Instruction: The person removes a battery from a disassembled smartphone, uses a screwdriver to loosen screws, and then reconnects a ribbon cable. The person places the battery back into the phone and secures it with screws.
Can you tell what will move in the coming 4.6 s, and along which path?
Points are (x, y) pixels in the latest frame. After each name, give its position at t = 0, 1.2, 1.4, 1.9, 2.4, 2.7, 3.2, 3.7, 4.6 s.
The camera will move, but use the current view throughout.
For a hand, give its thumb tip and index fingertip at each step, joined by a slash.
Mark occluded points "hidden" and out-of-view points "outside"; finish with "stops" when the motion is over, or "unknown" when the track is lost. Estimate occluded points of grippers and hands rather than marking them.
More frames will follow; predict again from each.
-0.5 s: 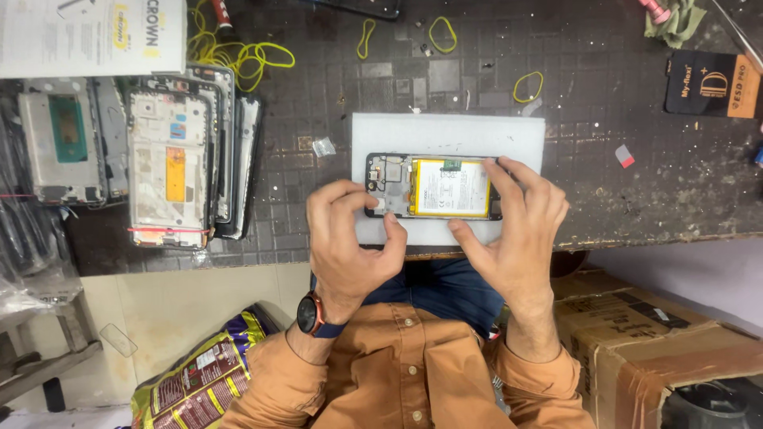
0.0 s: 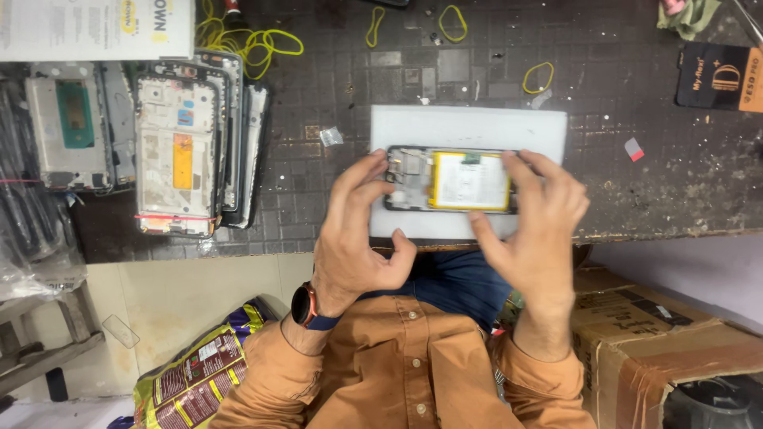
disassembled smartphone with yellow-edged battery: (453, 180) (478, 194) stops
white foam pad: (467, 174) (487, 185) stops
left hand: (395, 229)/(388, 185) (254, 205)/(149, 181) (279, 206)/(172, 192) (441, 240)/(420, 152) (432, 230)/(425, 161) (435, 238)/(420, 164) (435, 238)/(425, 168) (434, 237)/(425, 162) (433, 230)/(422, 178)
right hand: (474, 214)/(510, 159) (500, 224)/(540, 160) (501, 222)/(542, 159) (494, 232)/(568, 161) (529, 228)/(562, 170) (528, 227)/(558, 169) (523, 228)/(560, 164) (523, 226)/(554, 166) (524, 223)/(544, 174)

